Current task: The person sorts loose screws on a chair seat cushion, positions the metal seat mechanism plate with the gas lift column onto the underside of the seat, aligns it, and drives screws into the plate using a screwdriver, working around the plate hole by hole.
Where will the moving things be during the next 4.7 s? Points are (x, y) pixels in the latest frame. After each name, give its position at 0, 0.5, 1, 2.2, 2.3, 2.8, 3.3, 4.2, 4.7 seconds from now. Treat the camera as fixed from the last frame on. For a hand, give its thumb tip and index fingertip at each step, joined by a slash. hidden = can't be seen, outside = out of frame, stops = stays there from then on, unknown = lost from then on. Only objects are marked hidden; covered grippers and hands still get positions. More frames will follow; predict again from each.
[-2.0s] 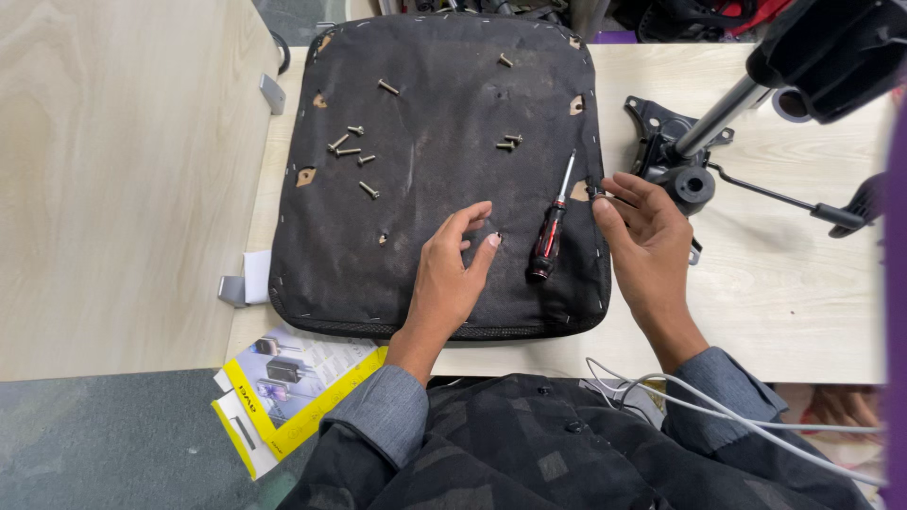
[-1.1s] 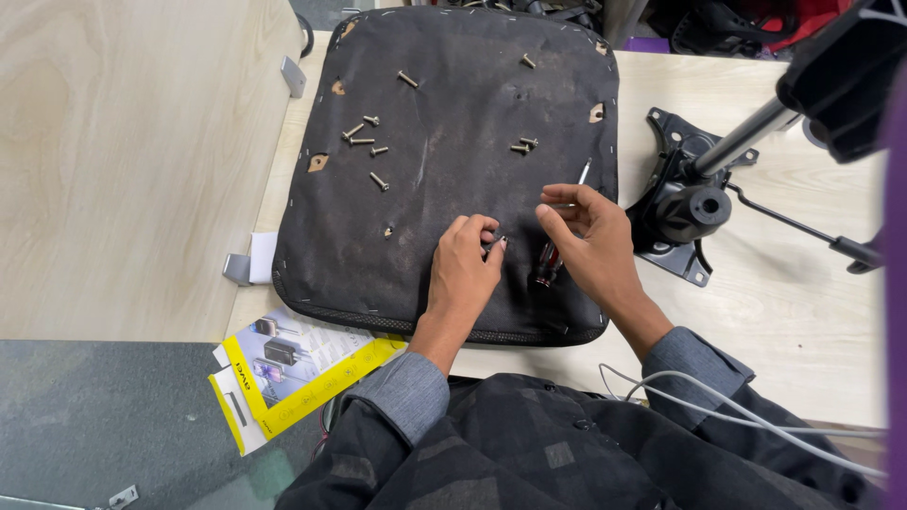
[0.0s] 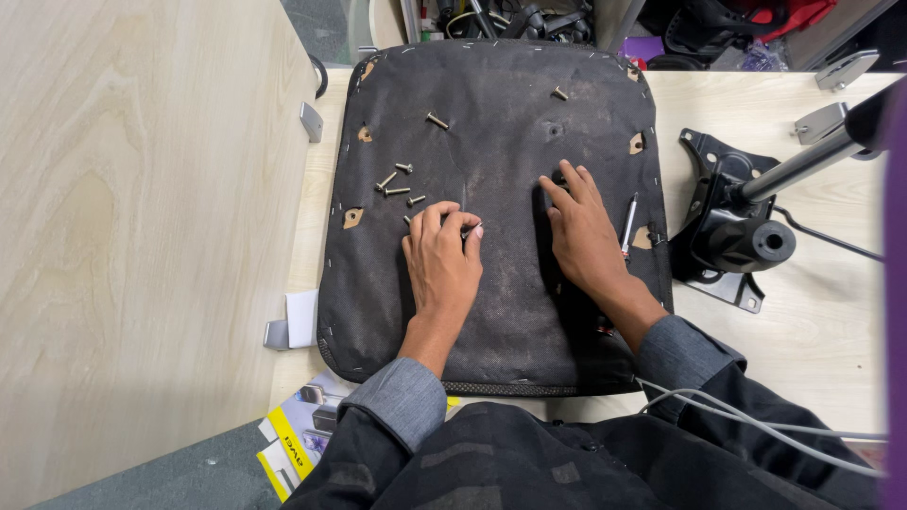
bunch of metal screws: (397, 188) (397, 188) (397, 188) (397, 188) (397, 188) (403, 192) (414, 222) (492, 254) (492, 254)
left hand: (481, 228)/(474, 224) (481, 241)/(472, 230) (498, 254)/(497, 247) (425, 256)/(357, 194) (425, 255)/(344, 186) (424, 252)/(365, 148) (422, 237)/(410, 191) (460, 235)/(461, 213) (475, 169)/(476, 149)
right hand: (554, 210)/(546, 178) (536, 232)/(525, 221) (510, 249)/(502, 240) (427, 263)/(424, 186) (421, 264)/(412, 183) (427, 248)/(385, 164) (434, 242)/(397, 215) (497, 227)/(492, 203) (516, 156)/(522, 121)

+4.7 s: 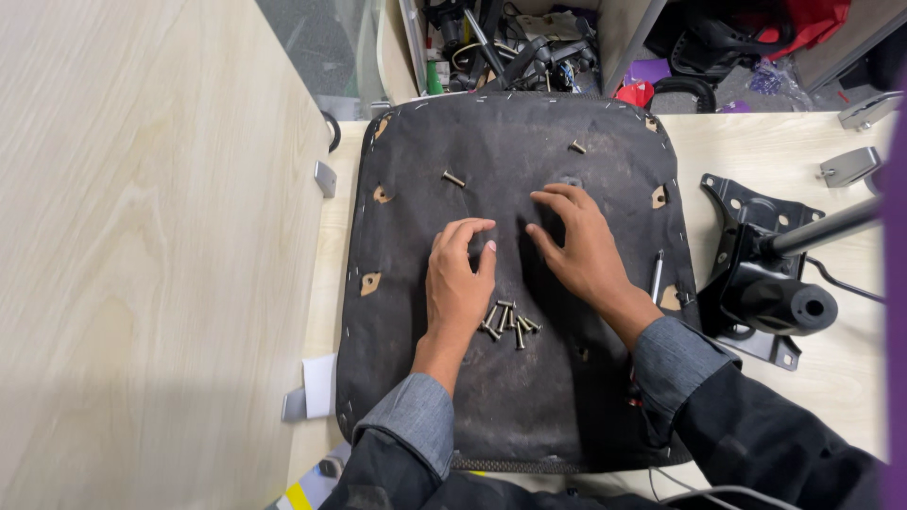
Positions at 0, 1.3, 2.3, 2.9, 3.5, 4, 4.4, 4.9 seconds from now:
bunch of metal screws: (509, 322) (509, 322) (468, 338) (504, 328) (537, 318) (540, 339) (550, 322) (520, 300)
left hand: (490, 242)/(490, 223) (487, 258)/(489, 250) (446, 333)/(441, 313) (446, 336)/(444, 322) (442, 303)/(480, 272) (442, 298)/(510, 259) (454, 291)/(498, 259) (464, 290)/(510, 258)
right hand: (530, 227)/(535, 193) (527, 247)/(515, 240) (465, 361)/(457, 329) (468, 332)/(494, 330) (524, 257)/(520, 291) (510, 306)/(514, 316) (545, 285)/(537, 275) (508, 315)/(489, 311)

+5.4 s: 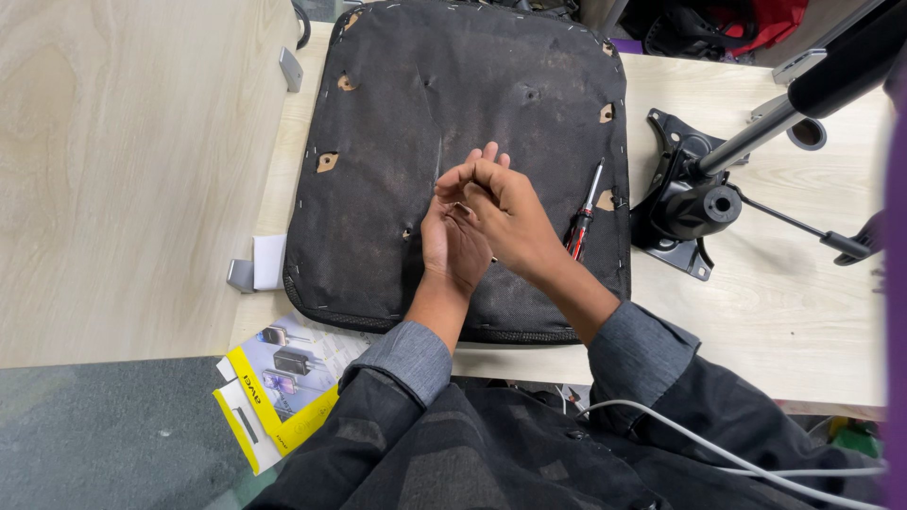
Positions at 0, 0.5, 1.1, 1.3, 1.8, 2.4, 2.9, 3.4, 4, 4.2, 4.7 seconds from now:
bunch of metal screws: (466, 211) (464, 214) (416, 239) (417, 241) (426, 241) (431, 245) (430, 243) (515, 238) (625, 268) (658, 288) hidden
left hand: (454, 181)/(480, 157) (451, 185)/(482, 158) (375, 209)/(420, 176) (361, 213)/(423, 182) (374, 206)/(436, 178) (404, 207)/(425, 179) (404, 209)/(437, 178) (484, 200)/(529, 176) (571, 221)/(630, 182) (546, 244)/(592, 217) (550, 257)/(569, 242)
right hand: (465, 183)/(443, 187) (493, 167)/(474, 155) (489, 265)/(478, 223) (483, 267)/(467, 246) (483, 239)/(483, 222) (504, 190)/(498, 175) (488, 215)/(489, 197) (570, 211)/(541, 203) (631, 239)/(604, 225) (673, 265)/(647, 255) (627, 261)/(632, 265)

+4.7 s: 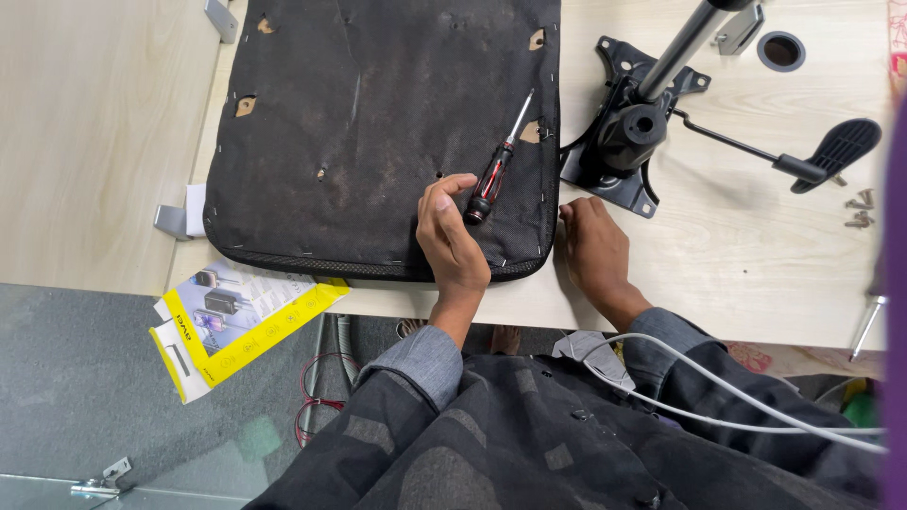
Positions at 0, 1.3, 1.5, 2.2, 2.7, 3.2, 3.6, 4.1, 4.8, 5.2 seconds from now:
seat mechanism plate with gas lift column and chair base: (635, 116) (635, 116) (635, 116) (641, 118) (648, 116) (677, 46) (594, 0) (478, 30) (500, 77) (543, 80)
left hand: (441, 196)/(475, 184) (480, 113)/(483, 84) (591, 102)/(579, 70) (664, 167)/(657, 88) (671, 165)/(669, 95) (704, 112)/(708, 19) (619, 70)/outside (495, 86)/(466, 2) (510, 124)/(488, 48) (559, 130)/(543, 49)
right hand: (563, 208)/(571, 212) (647, 89)/(724, 41) (650, 84)/(688, 47) outside outside outside outside outside outside outside

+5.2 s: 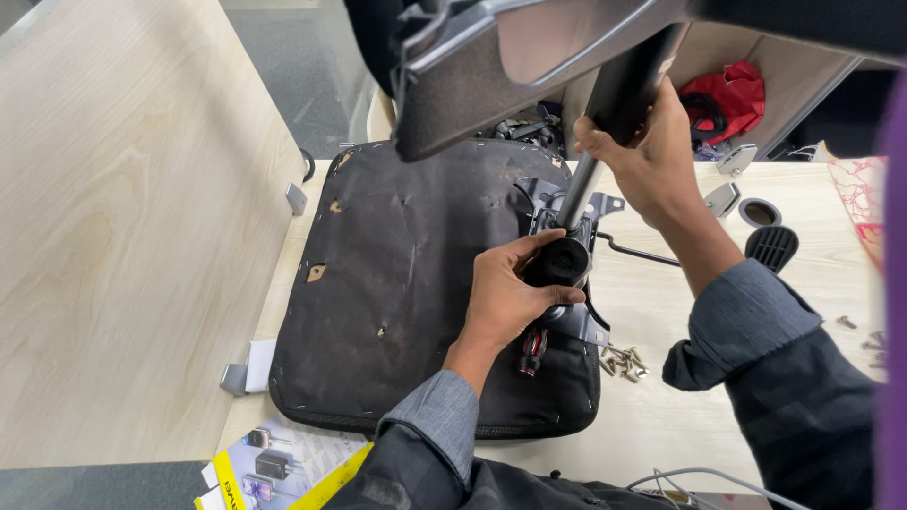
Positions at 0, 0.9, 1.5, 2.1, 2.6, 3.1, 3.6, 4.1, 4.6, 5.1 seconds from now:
seat mechanism plate with gas lift column and chair base: (563, 249) (516, 261) (434, 255) (424, 252) (443, 248) (446, 251) (450, 251) (454, 253) stops
left hand: (586, 299)/(565, 234) (540, 307)/(515, 242) (457, 292)/(433, 236) (452, 293)/(420, 230) (416, 312)/(403, 279) (407, 322)/(394, 288) (400, 330)/(390, 293) (400, 327)/(392, 296) (399, 328)/(392, 299) (401, 334)/(392, 300)
right hand: (578, 124)/(610, 92) (526, 130)/(555, 100) (423, 126)/(448, 99) (411, 135)/(436, 105) (443, 187)/(449, 166) (472, 268)/(478, 242) (463, 332)/(486, 284) (469, 334)/(492, 291) (467, 337)/(488, 291) (475, 341)/(494, 294)

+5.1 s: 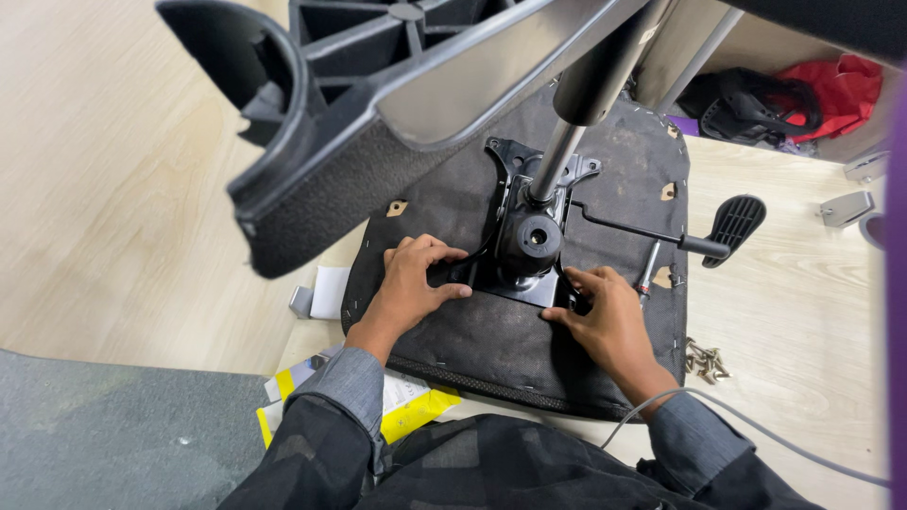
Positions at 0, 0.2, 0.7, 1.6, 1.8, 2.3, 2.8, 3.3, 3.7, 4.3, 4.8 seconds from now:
seat mechanism plate with gas lift column and chair base: (534, 225) (529, 219) (529, 222) (529, 221) (528, 222) (528, 222) (528, 221) (529, 221) (530, 220) (558, 240) (534, 224)
left hand: (471, 297)/(464, 260) (460, 291)/(448, 255) (457, 286)/(450, 260) (460, 287)/(449, 257) (460, 287)/(451, 260) (458, 286)/(451, 261) (461, 285)/(453, 258) (462, 281)/(454, 256) (464, 280)/(454, 254) (451, 289)/(435, 268) (462, 282)/(452, 255)
right hand: (545, 314)/(570, 269) (562, 313)/(577, 279) (571, 306)/(578, 283) (574, 305)/(578, 289) (574, 305)/(577, 290) (576, 306)/(576, 293) (576, 305)/(577, 287) (577, 303)/(579, 284) (576, 303)/(579, 282) (595, 310)/(597, 289) (580, 303)/(582, 282)

